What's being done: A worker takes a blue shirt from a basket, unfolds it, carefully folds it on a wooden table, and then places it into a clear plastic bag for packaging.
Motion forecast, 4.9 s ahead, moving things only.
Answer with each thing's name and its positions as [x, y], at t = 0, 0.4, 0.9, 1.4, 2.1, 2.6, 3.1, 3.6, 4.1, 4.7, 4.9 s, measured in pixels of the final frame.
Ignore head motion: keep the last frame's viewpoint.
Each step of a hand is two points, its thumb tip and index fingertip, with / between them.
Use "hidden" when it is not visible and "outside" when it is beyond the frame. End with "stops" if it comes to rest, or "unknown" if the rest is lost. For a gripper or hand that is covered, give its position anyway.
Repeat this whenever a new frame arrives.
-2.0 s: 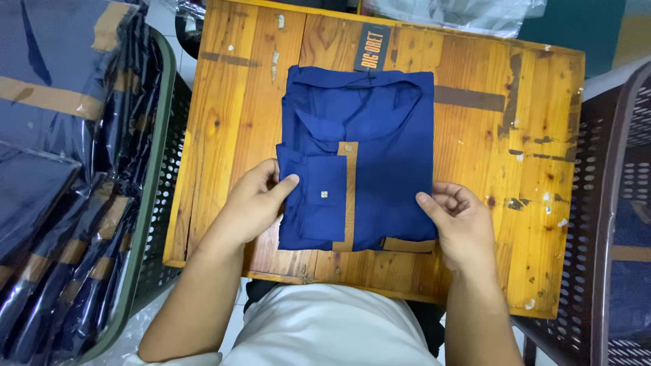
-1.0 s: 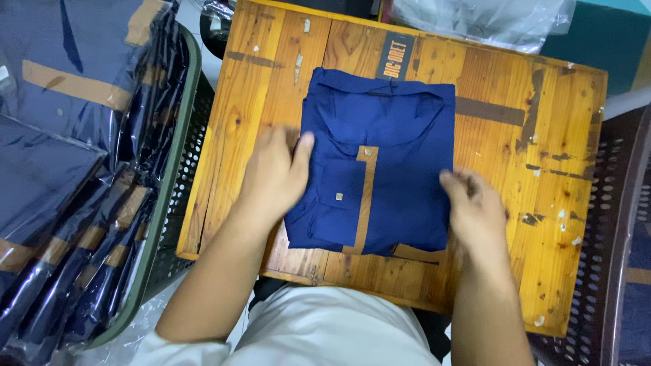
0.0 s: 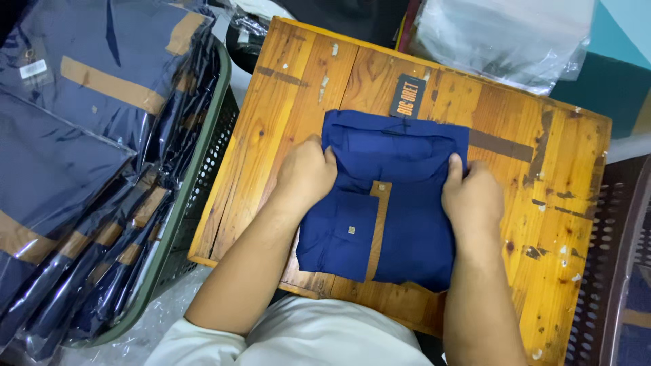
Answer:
blue shirt with tan trim: [386, 199] [388, 199] [395, 187] stops
black hang tag: [408, 97] [408, 97] [408, 97] [408, 97] [408, 97] [408, 97] [408, 97] [404, 85] [441, 66] [394, 172] [394, 173]
left hand: [330, 153]/[322, 156] [330, 153]/[327, 146] [347, 165]/[332, 126] [368, 205]/[353, 161] [371, 244]/[372, 195] [396, 270]/[406, 218] [377, 257]/[382, 208] [381, 259]/[386, 213] [380, 260]/[387, 212] [373, 234]/[377, 218] [367, 191]/[361, 172]
right hand: [453, 160]/[462, 174] [453, 164]/[460, 168] [447, 177]/[479, 150] [403, 204]/[413, 176] [442, 207]/[431, 188] [410, 264]/[416, 235] [387, 260]/[395, 221] [401, 94]/[420, 77] [437, 82]/[444, 61] [406, 194]/[406, 178] [382, 201]/[401, 171]

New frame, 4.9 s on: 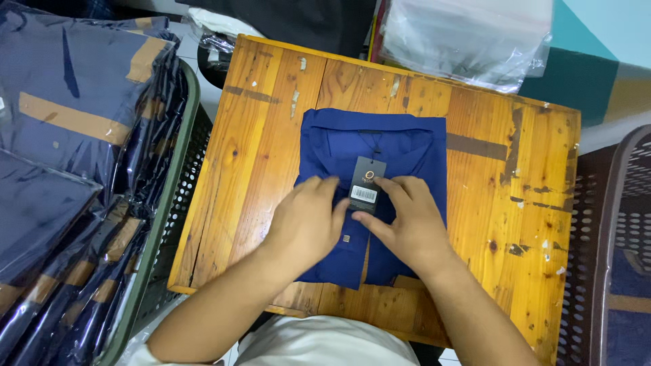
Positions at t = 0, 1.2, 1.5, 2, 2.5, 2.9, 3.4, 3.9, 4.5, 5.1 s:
black hang tag: [366, 185] [380, 196] [375, 191] [365, 187] [365, 181] stops
left hand: [345, 203]/[338, 183] [375, 216]/[378, 198] [362, 204]/[367, 177] [349, 204]/[347, 164] [355, 221]/[333, 168] [346, 256]/[330, 201] [356, 235]/[331, 186] [361, 243]/[342, 196] [359, 248]/[343, 196] [359, 258]/[347, 197]
right hand: [361, 212]/[376, 180] [390, 198]/[393, 172] [373, 202]/[395, 173] [364, 217]/[367, 192] [371, 229]/[387, 181] [374, 263]/[386, 215] [380, 253]/[386, 215] [376, 255]/[384, 214] [403, 163]/[406, 149] [383, 56]/[382, 66]

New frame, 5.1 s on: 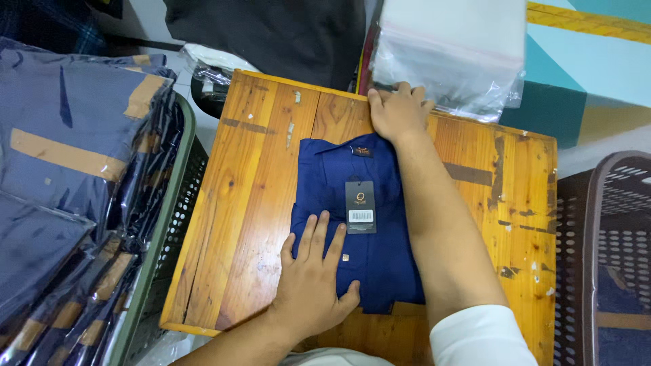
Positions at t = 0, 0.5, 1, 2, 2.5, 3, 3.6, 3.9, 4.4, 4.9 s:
clear plastic bag: hidden [450, 53] [449, 61] [456, 85] [430, 184] [388, 194] [382, 147] [368, 115] [368, 111] [373, 103]
left hand: [357, 287]/[344, 226] [357, 284]/[343, 225] [358, 282]/[345, 224] [359, 284]/[345, 226] [331, 264]/[310, 230] [292, 271]/[311, 261] [312, 185]/[314, 177] [302, 128]/[306, 118] [299, 119]/[301, 112] [303, 129]/[295, 111]
right hand: [373, 90]/[371, 98] [407, 87]/[405, 81] [414, 87]/[411, 74] [392, 120]/[390, 106] [342, 241]/[336, 225] [398, 286]/[389, 249] [431, 201]/[428, 197] [440, 136]/[440, 131] [436, 120]/[444, 119] [450, 124]/[450, 117]

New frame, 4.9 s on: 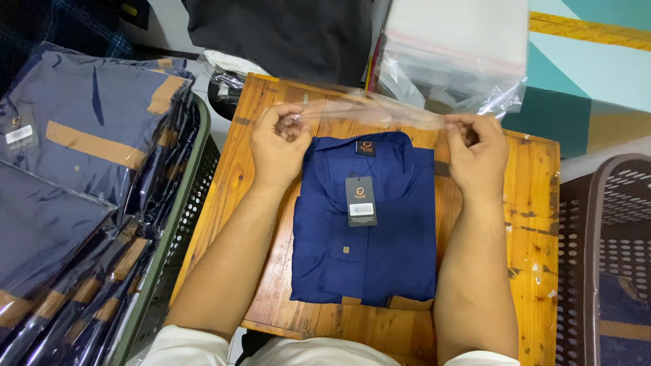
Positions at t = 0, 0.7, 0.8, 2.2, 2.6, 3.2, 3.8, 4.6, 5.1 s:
clear plastic bag: [374, 105] [372, 109] [366, 107] [375, 121] [369, 107] [324, 52] [335, 61] [339, 64] [339, 65]
left hand: [308, 128]/[301, 111] [316, 126]/[305, 115] [303, 122]/[291, 115] [311, 177]/[329, 117] [310, 159]/[325, 112] [312, 151]/[327, 114] [320, 137]/[322, 126] [320, 154]/[311, 129] [330, 160]/[314, 146]
right hand: [449, 126]/[449, 119] [439, 119]/[443, 124] [427, 121]/[437, 125] [456, 169]/[437, 123] [412, 153]/[442, 96] [404, 144]/[405, 121] [401, 149]/[416, 121] [415, 162]/[426, 168] [395, 157]/[418, 160]

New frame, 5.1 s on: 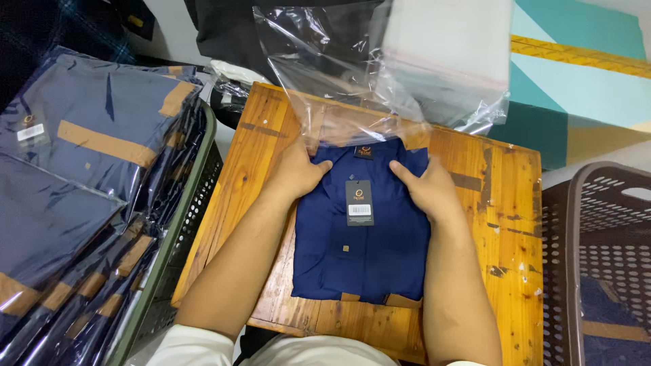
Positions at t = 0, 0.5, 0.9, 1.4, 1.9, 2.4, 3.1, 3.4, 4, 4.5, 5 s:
blue shirt with tan trim: [361, 222] [363, 221] [363, 221] [364, 225] [351, 222] [347, 226] [360, 241] [370, 245] [363, 236] [366, 217] [364, 215]
clear plastic bag: [341, 76] [337, 75] [339, 82] [341, 95] [330, 85] [324, 88] [327, 83] [337, 93] [382, 120] [387, 112] [378, 101]
left hand: [331, 164]/[316, 150] [324, 160]/[312, 154] [330, 165]/[316, 154] [331, 163]/[326, 139] [337, 166]/[324, 143] [345, 157]/[328, 137] [306, 143]/[303, 138] [317, 148]/[320, 118] [342, 170]/[357, 140] [355, 198]/[355, 200] [351, 178]/[364, 162]
right hand: [392, 162]/[413, 166] [397, 169]/[412, 160] [393, 174]/[401, 167] [399, 177]/[401, 163] [344, 181]/[388, 148] [296, 205]/[353, 144] [340, 191]/[358, 167] [366, 200]/[383, 169] [367, 188]/[378, 155] [368, 166]/[407, 147] [373, 156]/[413, 139]

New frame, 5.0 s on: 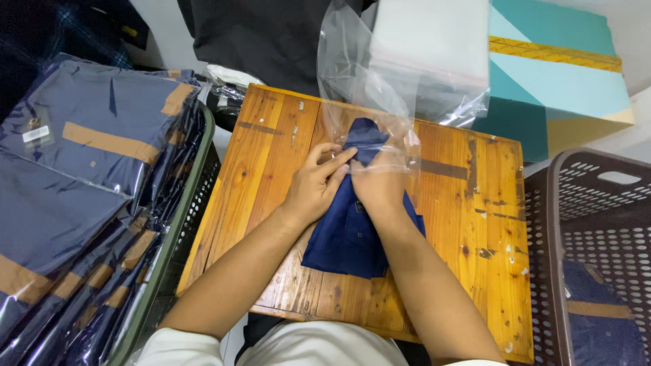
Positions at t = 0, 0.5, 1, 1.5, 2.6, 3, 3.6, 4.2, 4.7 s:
blue shirt with tan trim: [358, 203] [358, 200] [360, 199] [360, 197] [370, 209] [370, 228] [368, 258] [368, 244] [366, 232]
clear plastic bag: [366, 94] [359, 101] [357, 116] [362, 117] [376, 132] [383, 154] [377, 196] [380, 192] [373, 187]
left hand: [344, 166]/[355, 151] [336, 170]/[336, 146] [308, 154]/[311, 135] [328, 193]/[296, 128] [319, 177]/[329, 181] [325, 197]/[338, 195] [309, 249]/[320, 239] [320, 219]/[339, 228] [317, 270]/[319, 230]
right hand: [364, 148]/[400, 130] [362, 174]/[378, 144] [327, 178]/[344, 148] [317, 166]/[344, 140] [419, 200]/[418, 195] [425, 220]/[421, 222] [421, 258]/[415, 241] [429, 255]/[426, 245] [406, 275]/[429, 245]

